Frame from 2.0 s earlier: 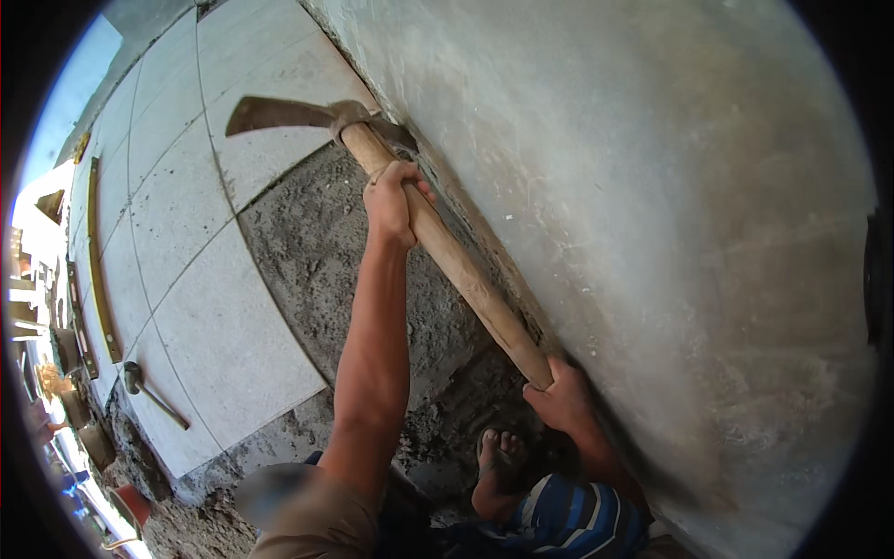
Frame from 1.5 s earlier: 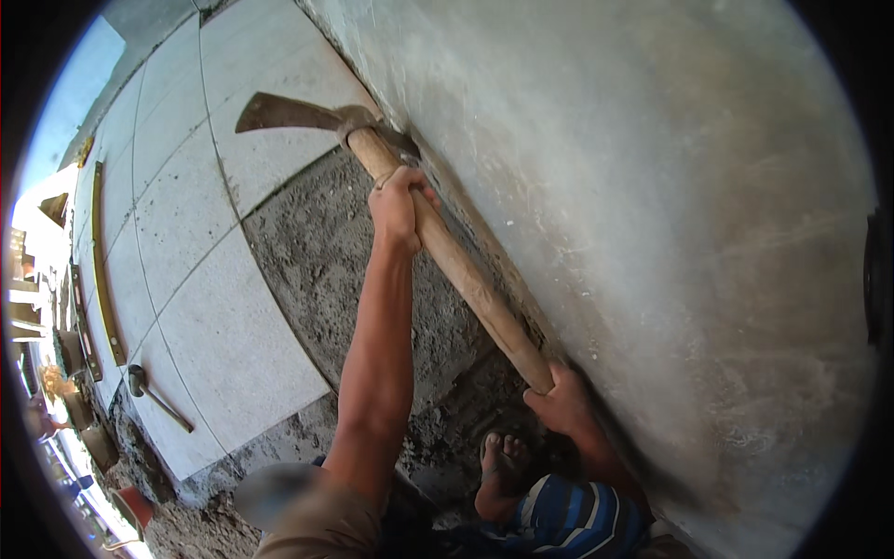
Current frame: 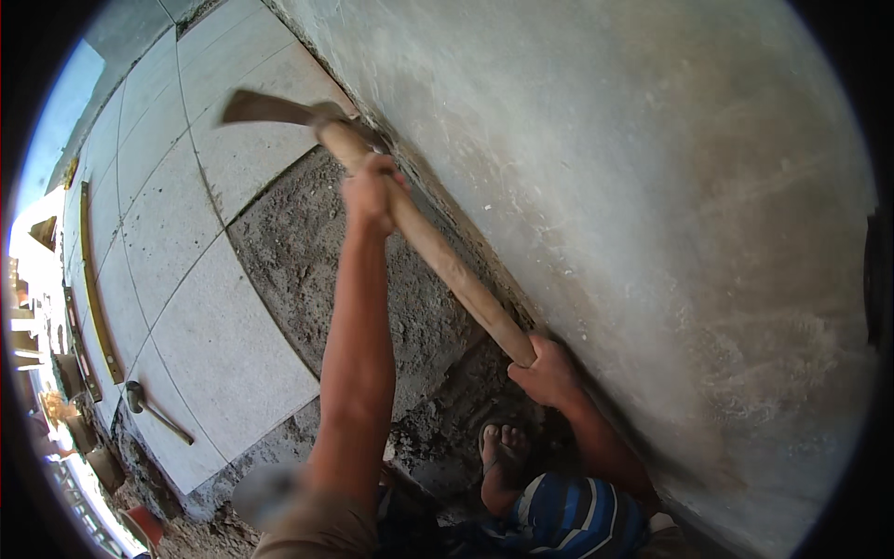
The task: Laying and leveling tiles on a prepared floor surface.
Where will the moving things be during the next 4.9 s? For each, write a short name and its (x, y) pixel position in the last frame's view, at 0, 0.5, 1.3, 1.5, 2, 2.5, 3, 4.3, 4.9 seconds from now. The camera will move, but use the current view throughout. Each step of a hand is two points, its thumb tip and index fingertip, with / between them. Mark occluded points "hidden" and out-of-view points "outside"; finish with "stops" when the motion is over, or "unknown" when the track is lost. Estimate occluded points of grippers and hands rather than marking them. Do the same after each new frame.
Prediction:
wooden-handled pickaxe: (412, 224) (393, 235) (395, 236) (411, 234) (396, 242) (411, 229) (408, 219) (382, 210) (389, 219)
left hand: (386, 159)/(391, 164) (362, 169)/(364, 168) (366, 167)/(366, 159) (384, 170)/(389, 169) (364, 176)/(368, 171) (384, 163)/(391, 165) (379, 155)/(384, 155) (356, 143)/(365, 145) (364, 143)/(369, 146)
right hand: (512, 369)/(523, 351) (511, 380)/(525, 358) (525, 392)/(537, 371) (524, 382)/(537, 359) (521, 387)/(533, 366) (518, 384)/(530, 361) (513, 373)/(523, 354) stops

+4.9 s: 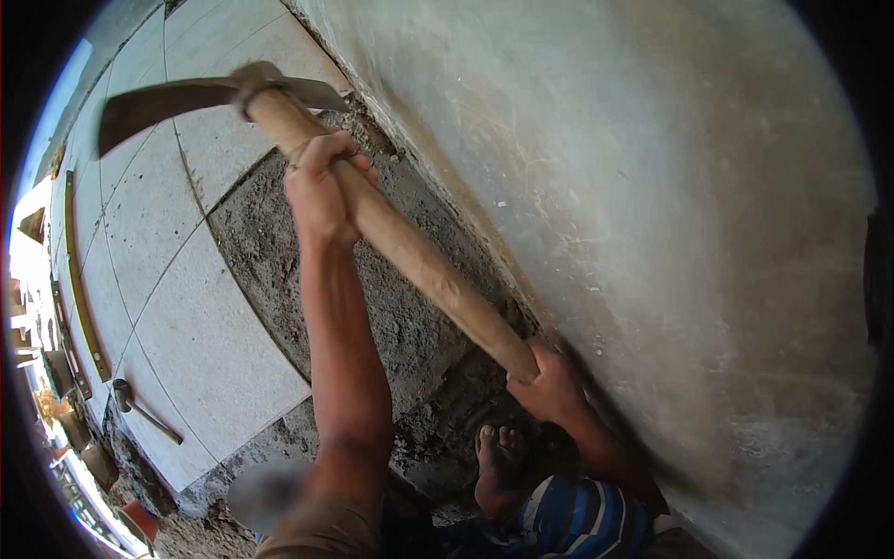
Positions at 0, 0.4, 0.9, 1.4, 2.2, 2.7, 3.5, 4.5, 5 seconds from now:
wooden-handled pickaxe: (374, 217) (362, 217) (363, 218) (366, 213) (403, 231) (412, 245) (411, 267) (422, 256) (426, 253)
left hand: (346, 130)/(352, 133) (329, 138)/(338, 142) (322, 138)/(337, 138) (332, 128)/(345, 133) (376, 166)/(380, 172) (371, 171)/(378, 172) (386, 197)/(389, 199) (396, 180)/(402, 184) (398, 183)/(398, 185)
right hand: (510, 380)/(520, 358) (510, 387)/(522, 364) (513, 388)/(523, 365) (509, 390)/(520, 368) (506, 393)/(519, 371) (521, 398)/(534, 375) (525, 415)/(537, 397) (530, 402)/(540, 383) (529, 408)/(539, 388)

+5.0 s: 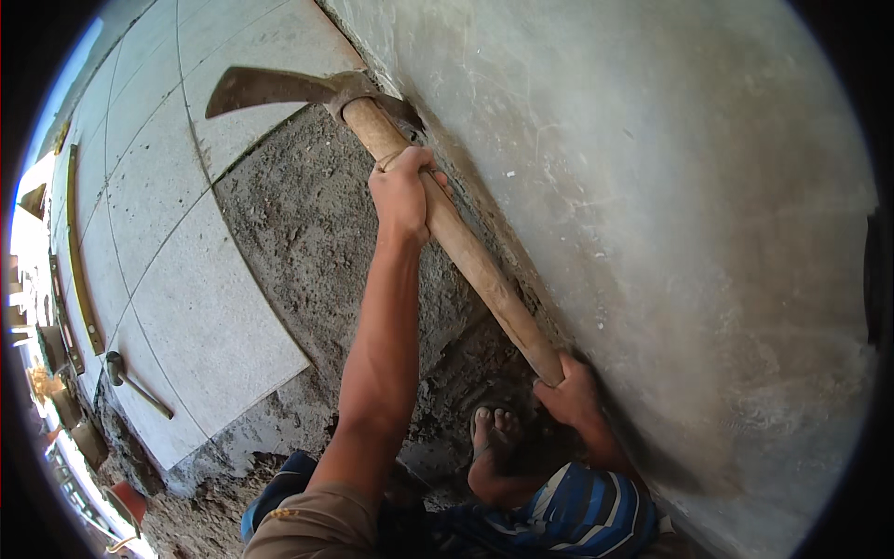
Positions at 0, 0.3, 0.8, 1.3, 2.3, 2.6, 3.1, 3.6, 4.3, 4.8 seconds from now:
wooden-handled pickaxe: (444, 221) (426, 217) (432, 231) (440, 220) (399, 253) (455, 253) (464, 246) (456, 242) stops
left hand: (424, 148)/(422, 151) (406, 129)/(409, 130) (417, 154)/(418, 156) (425, 158)/(425, 162) (383, 168)/(379, 154) (437, 186)/(433, 183) (447, 182)/(442, 181) (428, 167)/(429, 165) (434, 168)/(437, 170) (438, 175)/(438, 179)
right hand: (534, 387)/(544, 368) (535, 398)/(545, 375) (531, 394)/(539, 376) (528, 390)/(540, 373) (541, 404)/(550, 379) (538, 414)/(551, 394) (537, 405)/(547, 385) (545, 398)/(556, 373) (539, 398)/(549, 379) (537, 405)/(548, 383)

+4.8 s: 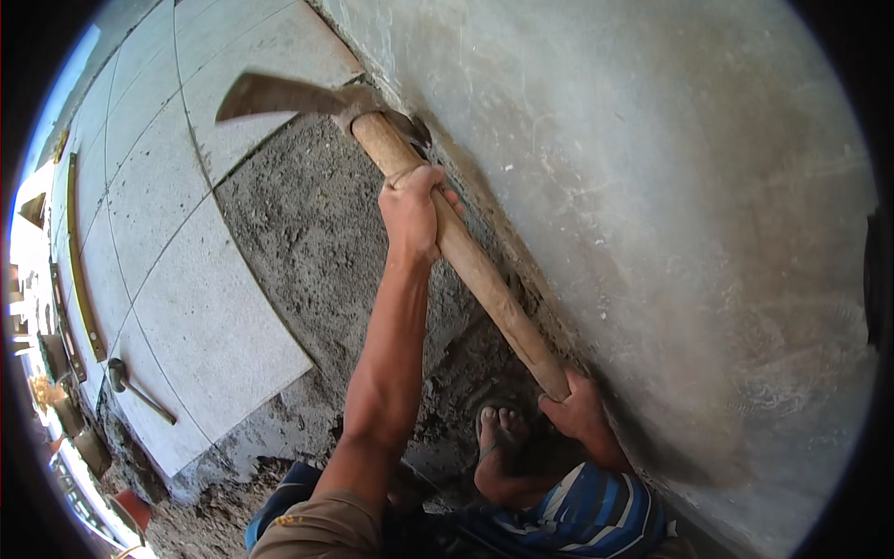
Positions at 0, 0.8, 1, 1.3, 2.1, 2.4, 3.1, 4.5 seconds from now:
wooden-handled pickaxe: (455, 242) (417, 236) (447, 251) (425, 249) (397, 228) (426, 222) (397, 206) (444, 228)
left hand: (435, 172)/(434, 176) (402, 147)/(399, 130) (425, 158)/(423, 154) (403, 165)/(403, 159) (379, 131)/(383, 123) (409, 135)/(416, 139) (374, 123)/(379, 113) (400, 148)/(407, 152)
right hand: (542, 404)/(553, 381) (556, 411)/(565, 386) (552, 404)/(560, 382) (543, 413)/(550, 388) (539, 393)/(548, 370) (528, 393)/(538, 373) (537, 390)/(549, 367) (540, 390)/(552, 368)

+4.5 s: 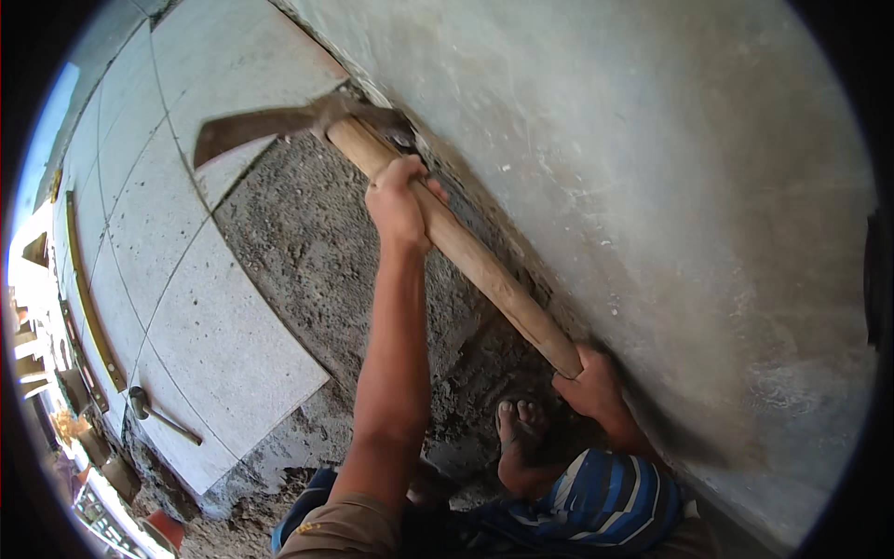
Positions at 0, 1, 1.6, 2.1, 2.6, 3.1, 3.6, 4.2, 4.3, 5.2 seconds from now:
wooden-handled pickaxe: (446, 232) (345, 233) (337, 216) (358, 199) (394, 205) (414, 193) (403, 196) (407, 185) (410, 185) (403, 232)
left hand: (394, 158)/(401, 160) (302, 141)/(317, 130) (300, 124)/(306, 116) (310, 121)/(320, 118) (354, 134)/(362, 137) (384, 132)/(390, 137) (368, 124)/(377, 130) (376, 115)/(381, 122) (375, 116)/(380, 122) (364, 150)/(373, 147)
right hand: (553, 382)/(564, 359) (546, 380)/(554, 352) (535, 368)/(542, 341) (529, 362)/(537, 337) (532, 362)/(541, 339) (531, 360)/(540, 339) (526, 343)/(538, 326) (529, 340)/(542, 322) (531, 350)/(542, 330) (548, 375)/(558, 354)

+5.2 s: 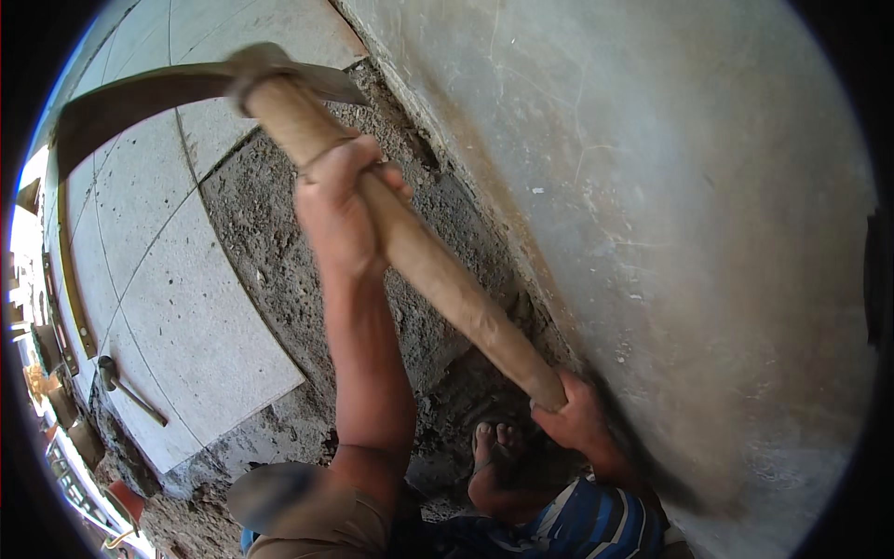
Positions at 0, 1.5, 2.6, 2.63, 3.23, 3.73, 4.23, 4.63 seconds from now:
wooden-handled pickaxe: (401, 238) (432, 253) (423, 261) (416, 260) (448, 276) (488, 278) (461, 273) (478, 233)
left hand: (370, 140)/(380, 137) (409, 160)/(412, 154) (401, 176)/(405, 175) (384, 166)/(390, 162) (429, 200)/(428, 195) (465, 209)/(453, 203) (460, 225)/(449, 218) (494, 225)/(474, 221)
right hand: (534, 403)/(546, 382) (543, 417)/(557, 397) (533, 416)/(545, 393) (534, 416)/(546, 392) (535, 428)/(547, 406) (547, 429)/(558, 413) (485, 372)/(518, 339) (455, 282)/(478, 249)

